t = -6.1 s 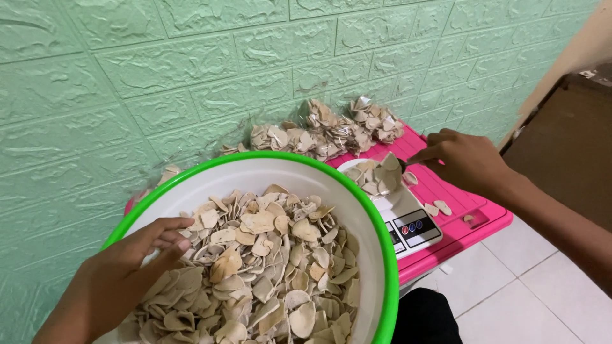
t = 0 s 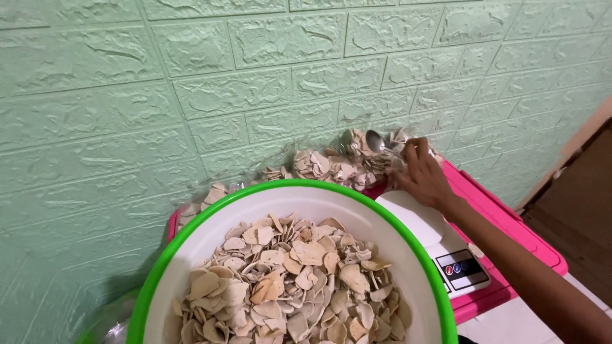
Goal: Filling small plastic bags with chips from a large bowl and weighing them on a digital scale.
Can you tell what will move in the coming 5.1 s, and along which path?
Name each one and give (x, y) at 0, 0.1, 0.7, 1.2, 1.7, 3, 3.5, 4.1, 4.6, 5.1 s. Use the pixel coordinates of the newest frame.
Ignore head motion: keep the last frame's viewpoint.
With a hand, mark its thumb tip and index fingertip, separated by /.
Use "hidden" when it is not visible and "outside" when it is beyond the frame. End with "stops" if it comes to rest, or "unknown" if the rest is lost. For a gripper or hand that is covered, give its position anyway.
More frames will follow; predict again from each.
metal spoon: (384, 147) (389, 132) (248, 162) (241, 208) (241, 216) (305, 183) (327, 133) (314, 166) (314, 177) (312, 179)
clear plastic bag of chips: (400, 172) (399, 174) (416, 176) stops
small clear plastic bag: hidden hidden hidden (112, 337) outside (271, 186) (290, 178) (278, 198) (269, 205) (270, 209)
right hand: (390, 169)/(404, 157) (389, 156)/(404, 152) (273, 174)/(283, 167) (264, 206)/(264, 193) (265, 214)/(268, 199) (335, 194)/(345, 202) (317, 169)/(301, 156) (305, 199)/(269, 196) (295, 214)/(255, 203) (300, 222)/(275, 160)

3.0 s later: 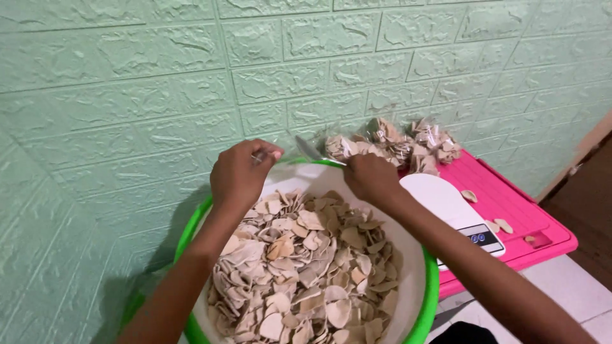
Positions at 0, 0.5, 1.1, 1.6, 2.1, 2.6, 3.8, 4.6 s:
metal spoon: (319, 157) (339, 106) (330, 133) (330, 140) (328, 143) (316, 140) (341, 249) (322, 271)
small clear plastic bag: (292, 156) (309, 144) (300, 159) (293, 164) (293, 170) (282, 177) (237, 164) (254, 169)
left hand: (277, 155)/(276, 156) (294, 154)/(293, 150) (289, 155)/(293, 151) (293, 157)/(292, 153) (275, 145)/(263, 137) (265, 140)/(271, 140) (199, 153)/(208, 160) (219, 149)/(228, 159)
right hand: (346, 164)/(354, 174) (332, 134)/(318, 126) (322, 158)/(292, 159) (315, 168)/(281, 164) (319, 176)/(297, 130) (307, 180)/(290, 128) (369, 229)/(349, 228) (351, 263)/(329, 271)

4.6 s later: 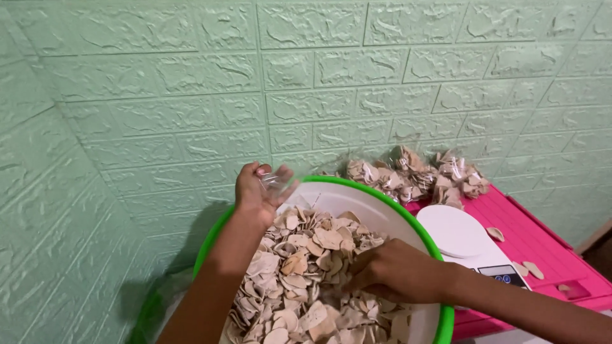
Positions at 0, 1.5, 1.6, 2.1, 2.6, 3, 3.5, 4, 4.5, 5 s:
metal spoon: (337, 294) (303, 182) (308, 178) (405, 278) (393, 301) (385, 308) (382, 288) (378, 267) (375, 246) (338, 186)
small clear plastic bag: (282, 186) (295, 193) (297, 190) (254, 178) (269, 177) (279, 181) (283, 184) (286, 186) (290, 185) (305, 186)
left hand: (254, 164)/(260, 175) (274, 164)/(279, 178) (271, 165)/(274, 179) (222, 166)/(239, 171) (239, 159)/(252, 171) (248, 167)/(261, 170) (252, 168)/(267, 170) (255, 165)/(277, 167) (260, 164)/(271, 173) (268, 166)/(277, 172)
right hand: (366, 291)/(343, 296) (341, 184)/(328, 185) (344, 175)/(333, 179) (427, 255)/(427, 264) (412, 285)/(409, 288) (388, 321)/(374, 325) (386, 334)/(376, 336) (381, 323)/(366, 320) (396, 241)/(379, 241) (365, 180)/(355, 178)

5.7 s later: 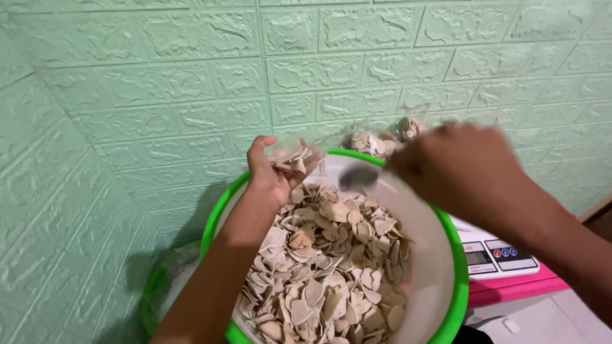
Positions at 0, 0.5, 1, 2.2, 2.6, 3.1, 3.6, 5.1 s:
metal spoon: (371, 173) (340, 269) (339, 278) (370, 156) (349, 164) (368, 174) (350, 167) (325, 135)
small clear plastic bag: (295, 157) (295, 160) (294, 157) (307, 163) (310, 166) (302, 165) (300, 163) (320, 178)
left hand: (275, 138)/(297, 145) (276, 135)/(297, 146) (272, 139)/(299, 145) (287, 139)/(314, 144) (293, 138)/(316, 157) (276, 139)/(298, 154) (272, 141)/(300, 148) (303, 154)/(320, 167)
right hand: (403, 165)/(398, 173) (375, 264)/(362, 267) (368, 282)/(348, 283) (411, 151)/(390, 150) (376, 160)/(363, 157) (394, 164)/(380, 167) (377, 162)/(363, 160) (348, 188)/(334, 155)

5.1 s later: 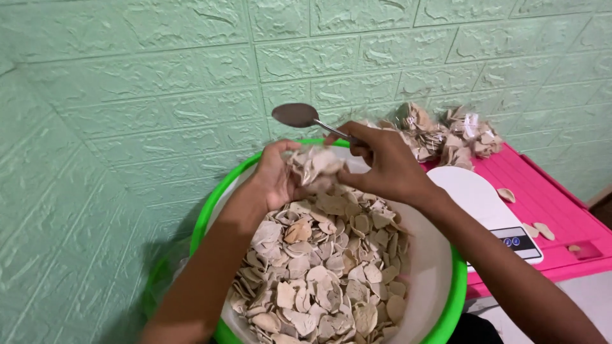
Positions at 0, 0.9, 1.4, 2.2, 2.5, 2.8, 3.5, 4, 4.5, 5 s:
metal spoon: (318, 122) (355, 122) (348, 119) (370, 91) (376, 80) (408, 71) (483, 208) (352, 243) (365, 229) (380, 213)
small clear plastic bag: (316, 167) (324, 172) (326, 179) (319, 149) (325, 154) (327, 142) (259, 117) (271, 124) (294, 135) (310, 147)
left hand: (299, 143)/(317, 156) (317, 147)/(319, 156) (328, 143)/(321, 157) (302, 110)/(303, 124) (313, 121)/(314, 124) (301, 118)/(311, 126) (226, 109)/(251, 111) (243, 112)/(269, 116) (267, 110)/(289, 123) (285, 123)/(295, 137)
right hand: (344, 177)/(328, 143) (347, 147)/(348, 145) (372, 136)/(356, 124) (340, 141)/(377, 138) (342, 143)/(378, 134) (360, 131)/(404, 132) (522, 244)/(518, 252) (374, 240)/(373, 241) (367, 259)/(372, 266) (397, 192)/(397, 207)

